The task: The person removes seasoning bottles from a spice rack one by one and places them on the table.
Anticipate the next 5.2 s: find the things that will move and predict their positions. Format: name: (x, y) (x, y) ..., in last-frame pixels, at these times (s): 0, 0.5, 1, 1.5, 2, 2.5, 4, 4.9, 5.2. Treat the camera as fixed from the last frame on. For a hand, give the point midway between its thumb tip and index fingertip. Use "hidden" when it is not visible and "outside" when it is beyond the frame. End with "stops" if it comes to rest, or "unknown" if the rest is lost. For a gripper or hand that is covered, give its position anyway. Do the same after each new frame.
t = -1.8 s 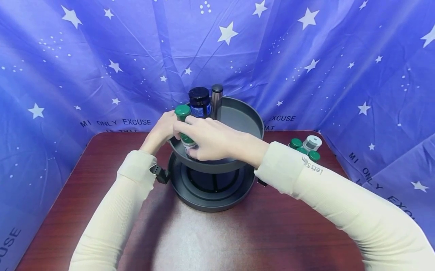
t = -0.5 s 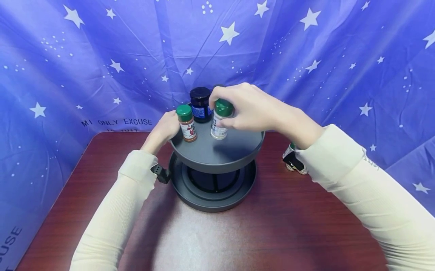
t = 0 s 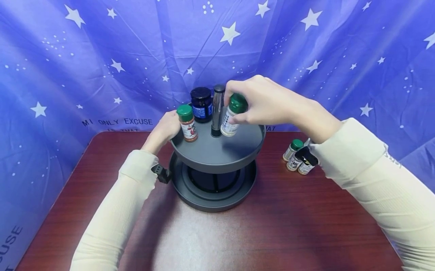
green-capped seasoning bottle with white label: (234, 115) (252, 112) (267, 106) (280, 107) (291, 114) (296, 116) (312, 147) (309, 159) (307, 162)
right hand: (235, 112) (256, 109) (269, 102) (281, 105) (292, 110) (301, 112) (319, 142) (316, 155) (314, 159)

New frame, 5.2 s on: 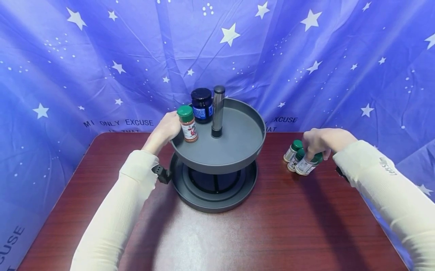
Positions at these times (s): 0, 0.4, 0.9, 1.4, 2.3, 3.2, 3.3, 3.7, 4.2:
green-capped seasoning bottle with white label: (308, 163) (306, 165) (303, 168) (301, 170) stops
right hand: (315, 160) (313, 162) (309, 165) (306, 170) (305, 171) (304, 165) (303, 163) (295, 148) (285, 125)

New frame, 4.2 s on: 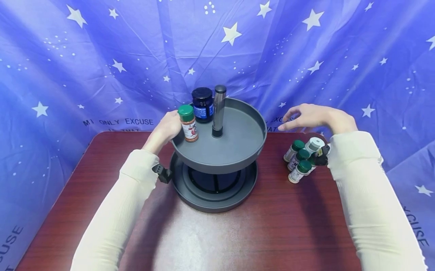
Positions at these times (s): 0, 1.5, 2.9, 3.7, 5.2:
green-capped bottle of red seasoning: (188, 123) (188, 123) (188, 123) (188, 123) (209, 141)
right hand: (286, 125) (229, 138) (192, 161) (199, 163) (250, 165)

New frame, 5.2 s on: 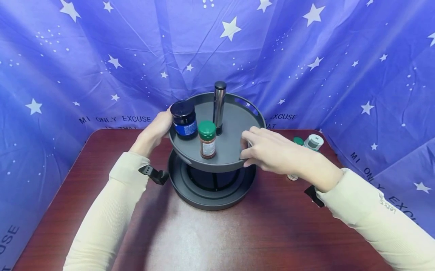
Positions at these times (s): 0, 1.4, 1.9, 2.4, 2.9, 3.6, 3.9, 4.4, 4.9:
green-capped bottle of red seasoning: (208, 139) (218, 139) (218, 139) (219, 141) (228, 139) (240, 134) (243, 133) stops
right hand: (249, 163) (185, 152) (179, 147) (185, 150) (194, 157) (215, 166) (229, 165) (240, 166) (235, 167)

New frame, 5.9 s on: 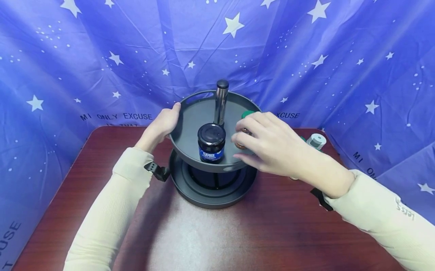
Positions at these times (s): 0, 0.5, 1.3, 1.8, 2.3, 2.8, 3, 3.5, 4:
green-capped bottle of red seasoning: (245, 128) (245, 128) (245, 128) (246, 136) (259, 123) (271, 116) (274, 117) (297, 115) (312, 122)
right hand: (240, 147) (239, 134) (238, 132) (251, 134) (263, 121) (275, 113) (279, 112) (301, 112) (317, 118)

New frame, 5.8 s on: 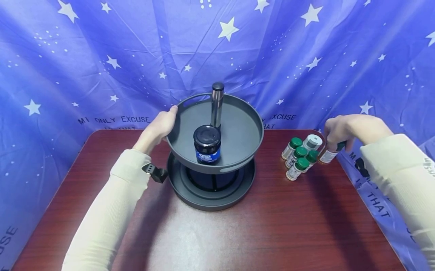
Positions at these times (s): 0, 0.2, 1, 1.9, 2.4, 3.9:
green-capped bottle of red seasoning: hidden (330, 155) (322, 161) (316, 167) (313, 170) (313, 172)

